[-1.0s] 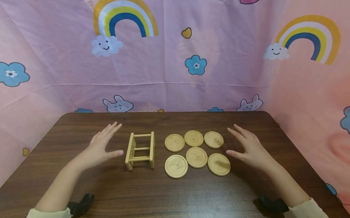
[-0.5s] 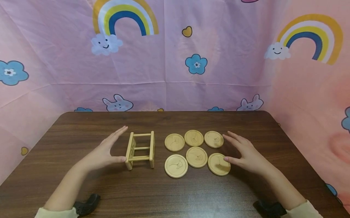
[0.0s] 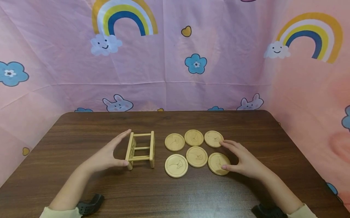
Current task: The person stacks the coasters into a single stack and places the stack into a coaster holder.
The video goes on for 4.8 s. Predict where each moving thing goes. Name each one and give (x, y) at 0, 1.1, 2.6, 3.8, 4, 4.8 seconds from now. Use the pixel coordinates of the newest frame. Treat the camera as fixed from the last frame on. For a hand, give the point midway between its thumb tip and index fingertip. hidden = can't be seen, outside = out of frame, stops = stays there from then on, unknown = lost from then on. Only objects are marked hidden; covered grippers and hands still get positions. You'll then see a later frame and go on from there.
round wooden coaster: (219, 164) (219, 164) (211, 156) (199, 155) stops
right hand: (215, 154) (213, 165) (204, 157) (192, 156) stops

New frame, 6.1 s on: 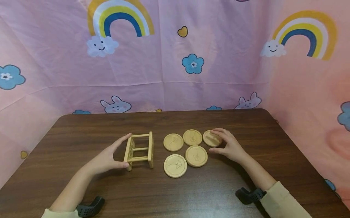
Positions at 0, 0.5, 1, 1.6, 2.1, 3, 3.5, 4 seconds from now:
round wooden coaster: (212, 138) (212, 138) (212, 138) (213, 139) (213, 138) (209, 143) (205, 148) (200, 152)
right hand: (204, 141) (206, 138) (205, 139) (205, 139) (205, 139) (201, 144) (198, 149) (193, 154)

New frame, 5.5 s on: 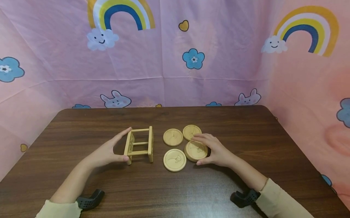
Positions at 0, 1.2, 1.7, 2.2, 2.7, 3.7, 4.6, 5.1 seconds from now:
round wooden coaster: (174, 160) (174, 160) (174, 160) (175, 160) (175, 158) (181, 149) (194, 146) (201, 145)
right hand: (189, 151) (168, 160) (167, 162) (167, 163) (167, 160) (174, 151) (186, 148) (192, 147)

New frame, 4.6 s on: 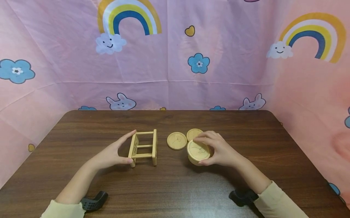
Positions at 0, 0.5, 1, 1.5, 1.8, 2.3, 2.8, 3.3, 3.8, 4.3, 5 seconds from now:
round wooden coaster: (199, 150) (205, 149) (209, 151) (205, 153) (204, 153) stops
right hand: (190, 152) (197, 151) (200, 152) (197, 154) (196, 154) (195, 154) (199, 145) (204, 136) (202, 133) (197, 135) (193, 136)

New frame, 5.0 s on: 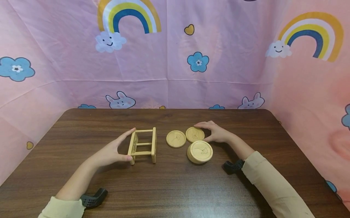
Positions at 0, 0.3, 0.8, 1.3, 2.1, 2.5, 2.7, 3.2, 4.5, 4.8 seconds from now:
round wooden coaster: (195, 134) (195, 135) (197, 134) (199, 131) (204, 130) (205, 133) (205, 139) (204, 147) (202, 149) (202, 150)
right hand: (192, 134) (192, 134) (194, 134) (195, 132) (200, 131) (202, 134) (202, 139) (201, 147) (198, 151) (199, 151)

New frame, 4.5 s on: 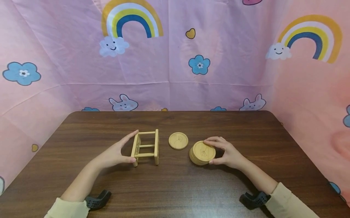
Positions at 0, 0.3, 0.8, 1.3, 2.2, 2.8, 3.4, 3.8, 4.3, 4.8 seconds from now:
right hand: (200, 152) (201, 153) (202, 153) (199, 146) (192, 131) (183, 130) (180, 132) (178, 136) (175, 139) (175, 140)

